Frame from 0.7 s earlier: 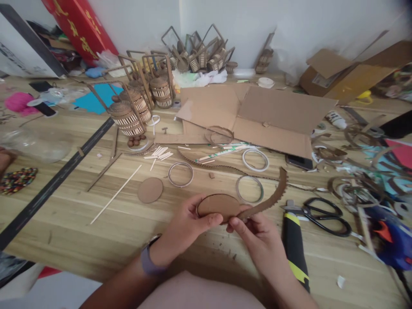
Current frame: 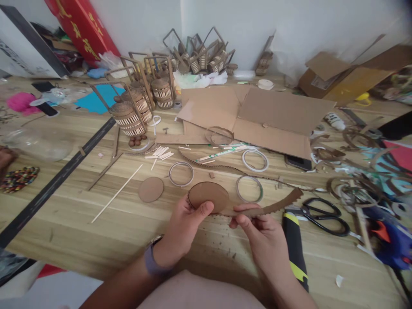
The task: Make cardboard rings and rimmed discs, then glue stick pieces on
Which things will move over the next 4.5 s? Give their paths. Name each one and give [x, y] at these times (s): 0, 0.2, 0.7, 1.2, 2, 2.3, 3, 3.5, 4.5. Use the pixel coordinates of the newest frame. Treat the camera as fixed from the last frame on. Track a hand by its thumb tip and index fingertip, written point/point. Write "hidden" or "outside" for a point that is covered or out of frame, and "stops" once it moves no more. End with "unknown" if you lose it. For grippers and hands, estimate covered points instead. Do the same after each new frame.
round cardboard disc: [209, 196] [213, 199] [218, 207] [221, 206] [211, 198] [217, 205] [217, 208] [214, 213] [220, 227]
serrated cardboard strip: [245, 213] [240, 214] [234, 220] [228, 223] [218, 217] [213, 224] [196, 211] [195, 203] [220, 220]
left hand: [215, 201]/[218, 195] [219, 203]/[221, 198] [223, 213]/[222, 204] [226, 215]/[225, 205] [219, 207]/[220, 200] [223, 214]/[223, 206] [225, 220]/[227, 206] [217, 206]/[213, 203] [231, 229]/[222, 233]
right hand: [235, 211]/[235, 210] [234, 211]/[236, 210] [235, 213]/[237, 215] [224, 221]/[227, 226] [241, 210]/[242, 214] [239, 212]/[241, 213] [233, 217]/[235, 217] [231, 218]/[229, 214] [232, 225]/[230, 225]

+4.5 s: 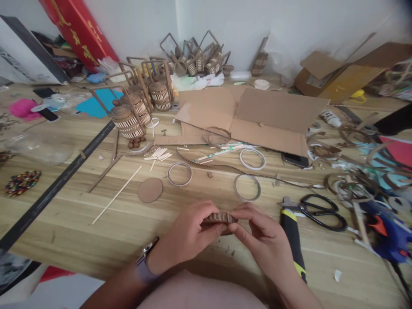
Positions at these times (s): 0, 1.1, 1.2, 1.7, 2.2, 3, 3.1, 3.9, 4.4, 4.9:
round cardboard disc: [217, 224] [216, 224] [216, 224] [218, 224] [215, 217] [214, 217] [214, 217] [211, 210] [207, 185] [198, 164]
serrated cardboard strip: [218, 217] [216, 219] [216, 219] [220, 239] [213, 240] [213, 240] [213, 240] [206, 222] [207, 196] [199, 175]
left hand: [228, 225]/[220, 230] [226, 226]/[219, 230] [227, 226]/[220, 230] [219, 259]/[219, 190] [228, 249]/[209, 186] [228, 243]/[211, 192] [227, 241]/[211, 192] [219, 223]/[209, 191] [212, 195]/[211, 171] [165, 195]/[156, 174]
right hand: [228, 222]/[227, 222] [230, 224]/[221, 222] [230, 224]/[221, 223] [240, 237]/[236, 244] [232, 238]/[236, 195] [229, 234]/[231, 193] [229, 232]/[231, 193] [222, 216]/[219, 196] [219, 213]/[216, 199] [220, 213]/[218, 205]

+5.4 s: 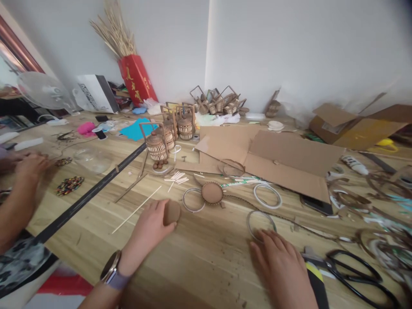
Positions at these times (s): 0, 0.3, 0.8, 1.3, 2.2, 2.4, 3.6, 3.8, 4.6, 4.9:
round cardboard disc: [171, 212] [207, 244] [230, 246] [230, 244] [231, 243] [228, 248] stops
thin tape roll with green core: [262, 227] [262, 225] [262, 227] [253, 226] [255, 228] [251, 233] [258, 227] [292, 229] [248, 229] [250, 235]
long serrated cardboard strip: [254, 207] [254, 207] [254, 207] [254, 207] [254, 207] [254, 207] [244, 210] [244, 210] [252, 220] [252, 220]
left hand: [171, 222]/[171, 204] [204, 258]/[208, 238] [222, 263]/[226, 248] [222, 264]/[226, 250] [224, 263]/[227, 250] [222, 250]/[224, 243] [237, 210]/[236, 209] [235, 207]/[233, 210] [242, 213]/[242, 215] [242, 216]/[244, 221]
right hand: [256, 241]/[256, 233] [263, 242]/[258, 237] [265, 240]/[261, 245] [253, 243]/[250, 243] [254, 244]/[250, 247] [250, 247]/[247, 255] [264, 242]/[262, 244] [295, 239]/[292, 242] [272, 248]/[271, 232] [280, 237]/[265, 234]

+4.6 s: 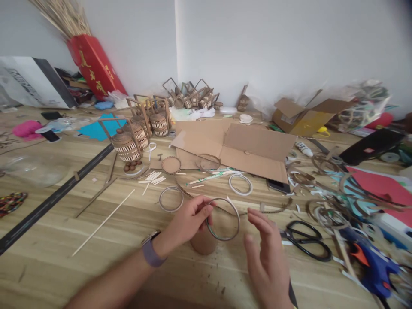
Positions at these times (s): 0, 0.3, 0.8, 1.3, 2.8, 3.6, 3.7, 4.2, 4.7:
thin tape roll with green core: [223, 219] [225, 224] [209, 258] stops
black scissors: [297, 239] [297, 239] [294, 236] [306, 250] [342, 295] [317, 267] stops
long serrated cardboard strip: [222, 209] [222, 209] [222, 209] [235, 214] [239, 222] [241, 200] [246, 204] [259, 215] [249, 219]
left hand: [216, 205]/[217, 207] [217, 208]/[219, 212] [221, 230]/[219, 228] [226, 214]/[224, 217] [225, 222]/[229, 221] [230, 198]/[239, 204] [235, 204]/[246, 212] [230, 212]/[243, 209] [212, 262]/[209, 242]
right hand: [243, 233]/[241, 218] [249, 221]/[238, 220] [296, 231]/[287, 226] [315, 258]/[307, 242] [314, 265]/[322, 289] [293, 236]/[284, 221] [286, 225]/[270, 211] [339, 208]/[318, 191] unknown

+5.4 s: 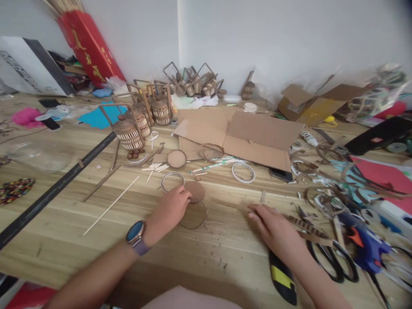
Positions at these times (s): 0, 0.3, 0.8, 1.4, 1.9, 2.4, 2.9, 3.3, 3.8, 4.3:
thin tape roll with green core: [192, 214] [199, 216] [221, 215] [238, 218] [256, 222] [244, 274] [230, 250] [217, 251] [193, 248] [192, 251]
long serrated cardboard strip: [241, 208] [232, 217] [210, 229] [210, 229] [230, 233] [228, 239] [222, 235] [242, 242] [252, 240] [245, 237]
left hand: [187, 198]/[191, 200] [194, 202]/[194, 204] [200, 211]/[203, 204] [202, 248]/[214, 250] [188, 227]/[192, 219] [195, 233]/[194, 239] [177, 237]/[178, 238] [178, 259]/[182, 245] [180, 260]/[181, 248] [173, 262]/[176, 247]
right hand: [250, 213]/[246, 212] [229, 231]/[223, 219] [223, 234]/[216, 239] [237, 236]/[231, 239] [266, 231]/[268, 233] [251, 247]/[249, 253] [223, 226]/[227, 233] [212, 228]/[219, 236] [179, 228]/[187, 233] [182, 229]/[185, 236]

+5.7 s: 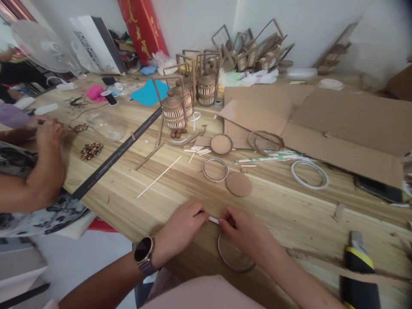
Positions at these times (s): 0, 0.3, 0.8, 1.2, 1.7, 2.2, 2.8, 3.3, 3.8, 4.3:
thin tape roll with green core: [237, 251] [237, 250] [237, 250] [236, 250] [267, 259] [291, 265] hidden hidden hidden hidden
long serrated cardboard strip: [309, 257] [310, 257] [309, 257] [308, 257] [327, 264] [372, 277] [355, 274] [347, 267] [348, 267] [339, 262]
left hand: [207, 218]/[206, 222] [206, 218]/[205, 221] [213, 233]/[217, 223] [210, 231]/[216, 224] [213, 231]/[215, 228] [211, 229]/[219, 225] [213, 229]/[218, 225] stops
right hand: [224, 220]/[224, 227] [225, 219]/[224, 226] [224, 218]/[225, 225] [223, 218]/[224, 225] [244, 222]/[243, 234] [269, 237]/[270, 247] [270, 239]/[270, 244] [266, 246]/[265, 245] [269, 245]/[264, 249] [272, 243]/[265, 242]

